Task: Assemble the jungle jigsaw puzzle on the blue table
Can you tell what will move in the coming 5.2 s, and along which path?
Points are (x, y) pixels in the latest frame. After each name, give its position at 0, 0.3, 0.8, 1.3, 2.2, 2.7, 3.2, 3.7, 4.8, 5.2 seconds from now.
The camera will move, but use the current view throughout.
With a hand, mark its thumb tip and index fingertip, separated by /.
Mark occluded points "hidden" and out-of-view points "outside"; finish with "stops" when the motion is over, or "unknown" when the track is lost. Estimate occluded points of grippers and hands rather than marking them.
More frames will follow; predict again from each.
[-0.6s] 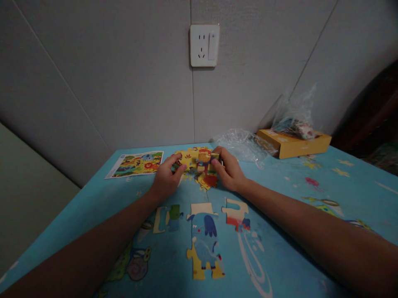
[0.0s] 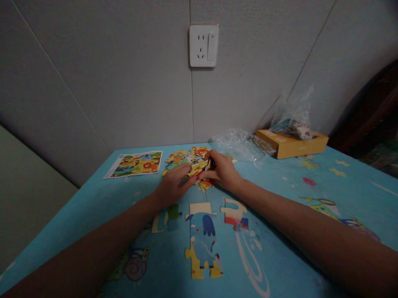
stack of yellow jungle puzzle pieces: (198, 168) (193, 169) (192, 167) (190, 167) (191, 168) (184, 165) (185, 163) (185, 163) (173, 157) (173, 157)
left hand: (195, 176)/(189, 182) (194, 174)/(190, 174) (188, 170)/(183, 174) (186, 170)/(186, 163) (193, 174)/(192, 167) (185, 168)/(184, 165) (183, 167)/(182, 160) (184, 167)/(184, 161) (172, 157)/(168, 160) (173, 157)/(169, 160)
right hand: (193, 177)/(205, 163) (199, 169)/(194, 161) (197, 178)/(201, 165) (197, 186)/(196, 161) (194, 180)/(192, 157) (197, 183)/(197, 162) (197, 183)/(202, 172) (197, 182)/(205, 172) (211, 165)/(208, 154) (207, 171)/(200, 160)

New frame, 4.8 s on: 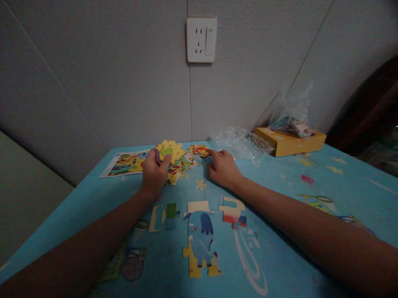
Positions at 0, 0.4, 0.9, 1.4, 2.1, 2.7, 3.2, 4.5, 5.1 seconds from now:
stack of yellow jungle puzzle pieces: (170, 155) (171, 155) (174, 157) (174, 157) (175, 157) (179, 159) (187, 160) (230, 134) (230, 141)
left hand: (169, 155)/(166, 158) (171, 155)/(167, 158) (171, 156)/(168, 152) (173, 156)/(168, 153) (172, 157)/(169, 152) (179, 162)/(176, 157) (179, 162)/(186, 156) (189, 174)/(191, 176) (189, 175)/(191, 177)
right hand: (210, 163)/(207, 152) (205, 169)/(199, 158) (203, 170)/(199, 157) (198, 171)/(194, 160) (193, 177)/(196, 167) (197, 179)/(196, 171) (203, 176)/(194, 172) (230, 137)/(235, 132) (234, 142)/(237, 135)

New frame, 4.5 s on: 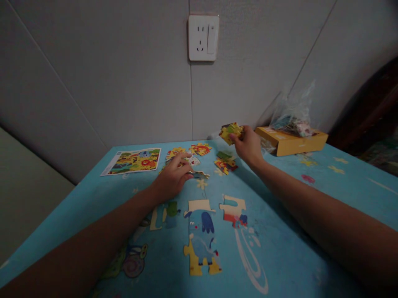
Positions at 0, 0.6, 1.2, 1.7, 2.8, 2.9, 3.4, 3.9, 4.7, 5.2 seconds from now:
pale blue and yellow elephant face puzzle piece: (200, 175) (200, 175) (200, 175) (199, 172) (196, 169) (196, 169) (195, 167) (193, 164) (189, 161) (205, 168)
stack of yellow jungle puzzle pieces: (231, 133) (230, 140) (232, 145) stops
yellow puzzle piece with red and dark markings: hidden hidden hidden hidden (196, 151) (196, 151) (196, 151) (196, 151) (199, 165) (195, 168)
orange lion puzzle piece: (201, 149) (201, 149) (201, 149) (201, 149) (208, 148) (208, 148) (209, 147) stops
orange and yellow patterned puzzle piece: (224, 166) (224, 166) (224, 167) (225, 149) hidden hidden hidden hidden (226, 154) (226, 154)
left hand: (190, 173)/(191, 175) (190, 174)/(191, 176) (190, 174)/(191, 176) (190, 173)/(192, 173) (192, 171)/(192, 174) (191, 169)/(190, 174) (190, 170)/(187, 177) (186, 167)/(183, 177) (186, 165)/(182, 176) (195, 175)/(194, 181)
right hand: (231, 136)/(236, 131) (235, 142)/(238, 134) (222, 171)/(230, 167) (224, 143)/(223, 142) (207, 165)/(202, 156) (207, 173)/(196, 161) (204, 162)/(205, 157) (201, 165)/(202, 158) (208, 182)/(200, 169) (205, 173)/(206, 175)

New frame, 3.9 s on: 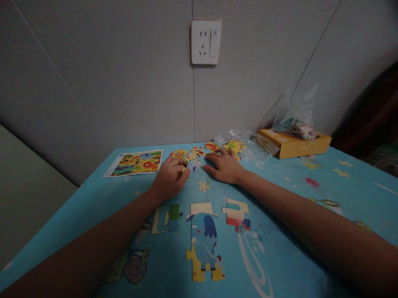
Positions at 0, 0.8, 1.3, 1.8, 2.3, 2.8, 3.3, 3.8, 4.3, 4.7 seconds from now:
pale blue and yellow elephant face puzzle piece: (195, 166) (192, 164) (207, 171) (214, 170) (214, 169) (217, 163) (215, 180) (217, 186) stops
yellow puzzle piece with red and dark markings: (197, 153) (201, 168) (198, 170) (200, 176) (199, 176) (189, 166) (121, 233) (123, 233) stops
yellow and green foliage puzzle piece: hidden hidden hidden hidden hidden hidden (175, 176) (174, 178) (179, 179) (168, 184)
left hand: (189, 169)/(186, 179) (188, 167)/(185, 179) (197, 178)/(197, 184) (197, 184)/(200, 174) (197, 185)/(198, 175) (188, 173)/(186, 158) (108, 237)/(126, 224) (191, 168)/(188, 155) (190, 182)/(191, 167) (166, 169)/(167, 164)
right hand: (203, 167)/(204, 160) (211, 185)/(202, 172) (208, 176)/(209, 177) (216, 175)/(223, 183) (215, 175)/(223, 184) (219, 170)/(220, 172) (218, 171)/(211, 165) (219, 174)/(214, 178) stops

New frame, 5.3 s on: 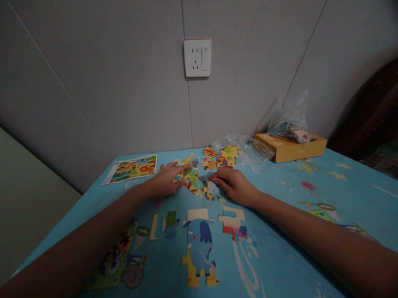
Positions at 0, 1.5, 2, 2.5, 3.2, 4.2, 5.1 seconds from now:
blue and yellow elephant legs puzzle piece: (200, 267) (200, 267) (200, 267) (200, 267) (201, 250) (212, 273) (212, 273)
pale blue and yellow elephant face puzzle piece: (212, 190) (219, 195) (226, 198) hidden hidden (216, 208) (204, 242)
left hand: (183, 182)/(190, 167) (131, 246)/(131, 233) (176, 239)/(179, 216) (169, 232)/(195, 222) (186, 260)/(198, 229) (194, 237)/(200, 224) (183, 235)/(202, 220)
right hand: (212, 179)/(209, 184) (207, 193)/(201, 188) (225, 192)/(220, 199) (204, 297)/(196, 236) (212, 252)/(215, 258) (208, 188)/(209, 201) (209, 239)/(206, 235)

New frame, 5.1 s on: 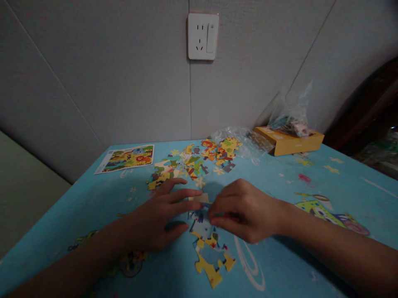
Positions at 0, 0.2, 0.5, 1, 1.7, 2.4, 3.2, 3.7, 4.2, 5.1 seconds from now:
blue and yellow elephant legs puzzle piece: (213, 262) (210, 264) (211, 264) (245, 257) (246, 252) stops
cream and blue elephant head puzzle piece: (200, 211) (201, 211) (199, 211) (199, 208) (198, 209) (202, 210) (196, 203) stops
pale blue and yellow elephant face puzzle piece: (207, 231) (206, 227) (206, 227) (206, 227) (209, 230) (209, 230) (208, 232) (206, 232) (202, 239) (211, 220)
left hand: (182, 224)/(203, 210) (184, 228)/(199, 219) (184, 229)/(189, 219) (166, 222)/(176, 195) (169, 224)/(173, 204) (178, 242)/(194, 222) (186, 213)/(192, 197) (187, 213)/(194, 201) (189, 212)/(193, 201) (173, 198)/(183, 195)
right hand: (211, 227)/(207, 224) (222, 287)/(212, 267) (224, 290)/(202, 266) (223, 268)/(228, 249) (217, 241)/(209, 215) (214, 247)/(202, 212) (207, 248)/(201, 207) (220, 252)/(205, 208) (208, 255)/(199, 214) (214, 209)/(214, 213)

